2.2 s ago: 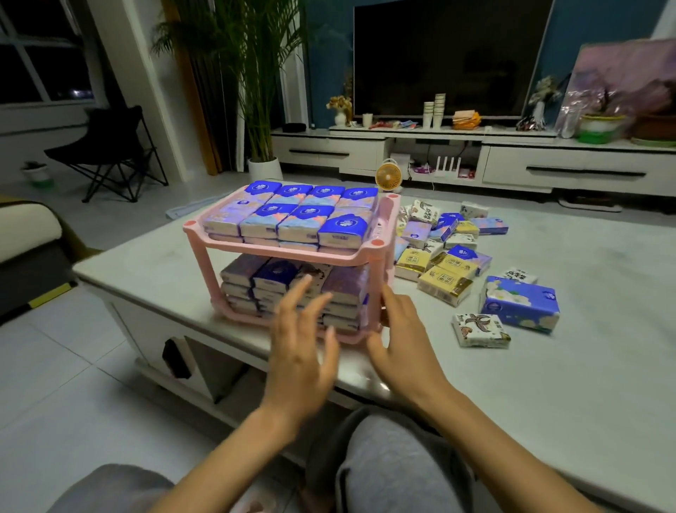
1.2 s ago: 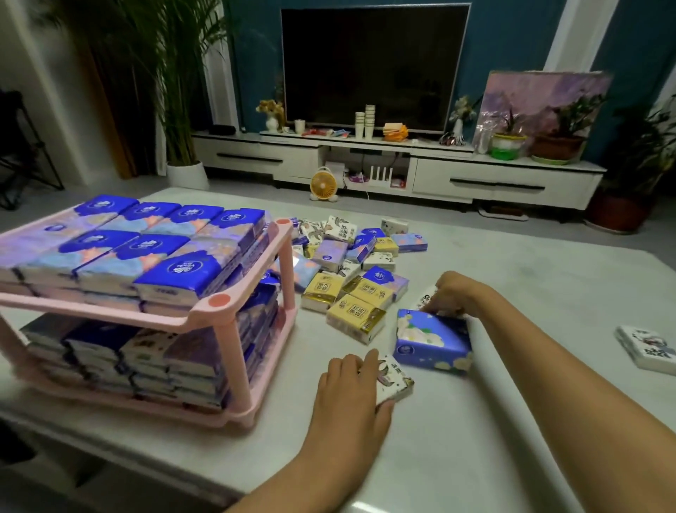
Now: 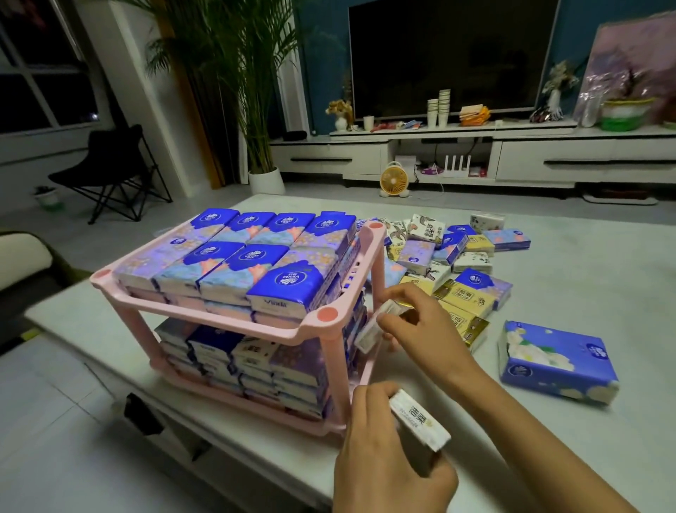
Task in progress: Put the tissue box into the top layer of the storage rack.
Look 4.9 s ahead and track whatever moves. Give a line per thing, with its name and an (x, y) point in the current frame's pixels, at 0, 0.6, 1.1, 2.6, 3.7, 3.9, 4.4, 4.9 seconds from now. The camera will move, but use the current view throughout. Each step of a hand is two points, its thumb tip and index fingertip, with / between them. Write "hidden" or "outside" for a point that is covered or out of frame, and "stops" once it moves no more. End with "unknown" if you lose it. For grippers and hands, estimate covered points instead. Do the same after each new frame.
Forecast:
white patterned tissue pack: (418, 423) (419, 424) (421, 420) (357, 371) (342, 377) stops
white patterned tissue pack: (378, 325) (369, 321) (364, 333) (364, 333) hidden hidden (364, 330) (364, 314)
left hand: (447, 466)/(416, 396) (456, 472)/(426, 386) (459, 453)/(430, 397) (296, 407)/(310, 346) (297, 405)/(290, 345) (296, 406)/(291, 346) (293, 391)/(292, 346) (232, 368)/(228, 341)
right hand: (376, 310)/(374, 300) (360, 328)/(367, 295) (377, 326)/(372, 289) (342, 380)/(336, 353) (338, 314)/(338, 312) (346, 318)/(343, 317) (380, 317)/(355, 302) (336, 358)/(321, 345)

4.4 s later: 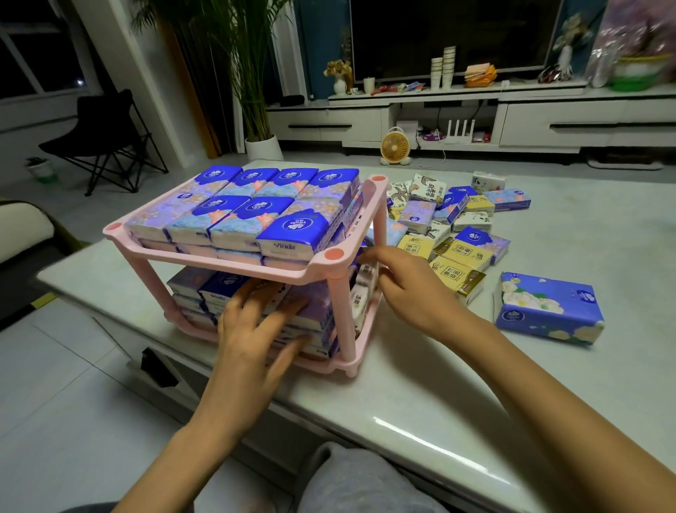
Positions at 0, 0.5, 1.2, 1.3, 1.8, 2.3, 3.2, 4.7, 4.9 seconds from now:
pink two-tier storage rack: (254, 271) (253, 272) (277, 253) (276, 251) (283, 250) stops
white patterned tissue pack: (367, 279) (367, 262) (367, 262) hidden hidden hidden hidden hidden hidden
lilac floral tissue pack: (416, 215) (416, 215) (416, 215) (416, 215) (416, 215) (416, 215) (464, 240) (338, 194) (171, 142)
navy and light blue tissue pack: hidden hidden hidden hidden hidden hidden hidden (405, 96) (289, 109)
left hand: (302, 332)/(300, 293) (245, 308)/(240, 284) (243, 311)/(254, 283) (280, 311)/(293, 288) (465, 327)/(487, 312) (457, 269)/(465, 241) (486, 253)/(452, 215) (346, 182)/(325, 167) (139, 95)/(148, 97)
right hand: (382, 267)/(358, 254) (342, 294)/(328, 288) (378, 262)/(366, 240) (382, 257)/(370, 229) (502, 309)/(498, 270) (422, 214)/(434, 203) (459, 240)/(454, 231) (417, 78)/(421, 71) (305, 94)/(314, 86)

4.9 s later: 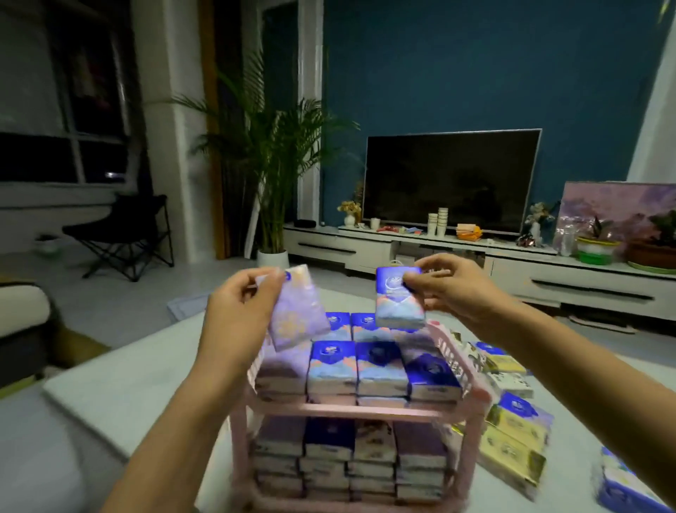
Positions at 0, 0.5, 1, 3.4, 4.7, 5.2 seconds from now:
navy and light blue tissue pack: (399, 296) (327, 317) (333, 319) stops
light blue floral tissue pack: (531, 363) (531, 363) (531, 363) (531, 363) (586, 342) (404, 278)
light blue floral tissue pack: hidden hidden hidden (516, 380) (654, 413) (613, 383)
left hand: (282, 270)/(289, 273) (291, 291)/(296, 304) (291, 291)/(296, 305) (485, 358)/(483, 354) (597, 356)/(569, 341) (432, 284)/(406, 277)
right hand: (403, 280)/(407, 272) (333, 290)/(345, 290) (326, 297)/(330, 296) (590, 438)/(573, 423) (675, 417)/outside (611, 396)/(624, 346)

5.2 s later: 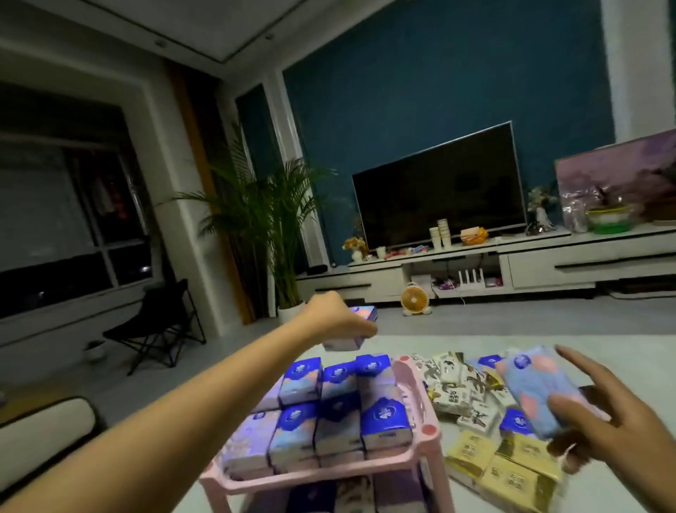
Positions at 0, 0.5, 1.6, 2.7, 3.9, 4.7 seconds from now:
light blue floral tissue pack: (352, 326) hidden (342, 369) stops
light blue floral tissue pack: (543, 390) (383, 345) hidden hidden (384, 366) (384, 366)
navy and lilac tissue pack: hidden hidden hidden hidden (363, 373) (195, 395)
navy and light blue tissue pack: hidden hidden hidden hidden (382, 360) (282, 354)
left hand: (373, 327)/(350, 326) (347, 339)/(314, 336) (276, 350)/(284, 348) (301, 371)/(302, 355) (363, 388)/(362, 365) (195, 433)/(227, 367)
right hand: (547, 404)/(539, 352) (386, 333)/(384, 331) (318, 353)/(328, 333) (311, 373)/(328, 350) (391, 361)/(388, 356) (281, 343)/(302, 333)

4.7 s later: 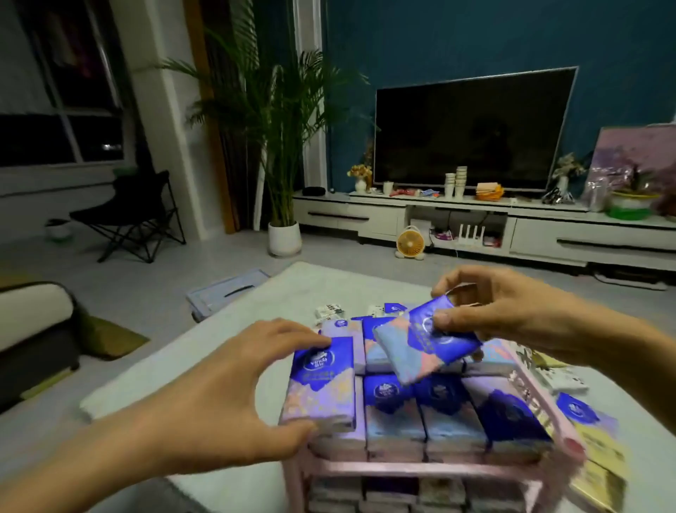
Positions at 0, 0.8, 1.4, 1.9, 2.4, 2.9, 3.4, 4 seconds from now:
navy and lilac tissue pack: (320, 383) (339, 411) (338, 412) (350, 397) stops
navy and light blue tissue pack: (426, 338) (400, 403) stops
left hand: (322, 436)/(345, 341) (338, 453)/(352, 388) (344, 453)/(346, 377) (378, 396)/(347, 332) (413, 444)/(390, 333) (429, 453)/(402, 344) (371, 350)/(368, 293) (348, 309)/(349, 298)
right hand: (430, 325)/(427, 304) (404, 439)/(379, 412) (393, 440)/(378, 412) (364, 354)/(363, 339) (436, 309)/(425, 293) (429, 336)/(419, 310) (439, 296)/(428, 284) (407, 304)/(402, 291)

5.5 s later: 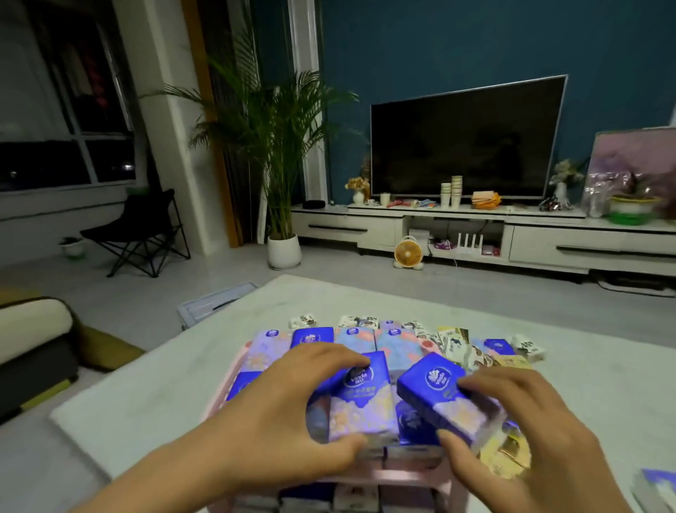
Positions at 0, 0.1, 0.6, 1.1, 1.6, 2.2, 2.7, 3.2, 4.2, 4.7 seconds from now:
navy and lilac tissue pack: (362, 398) (363, 409) (359, 412) (358, 409) (357, 404) stops
navy and lilac tissue pack: (449, 400) (444, 421) (422, 424) (415, 412) (413, 404) stops
left hand: (371, 445)/(388, 364) (373, 455)/(384, 375) (359, 444)/(384, 371) (362, 439)/(380, 357) (359, 436)/(375, 350) (236, 323)/(243, 317) (251, 339)/(278, 365) (256, 348)/(271, 378) outside outside/(538, 492)
right hand: (446, 439)/(445, 394) (434, 445)/(444, 412) (436, 455)/(421, 415) (427, 452)/(420, 412) (427, 442)/(417, 408) (429, 339)/(423, 320) (401, 336)/(408, 323) (397, 339)/(406, 325) (593, 473)/(582, 461) (450, 388)/(454, 354)

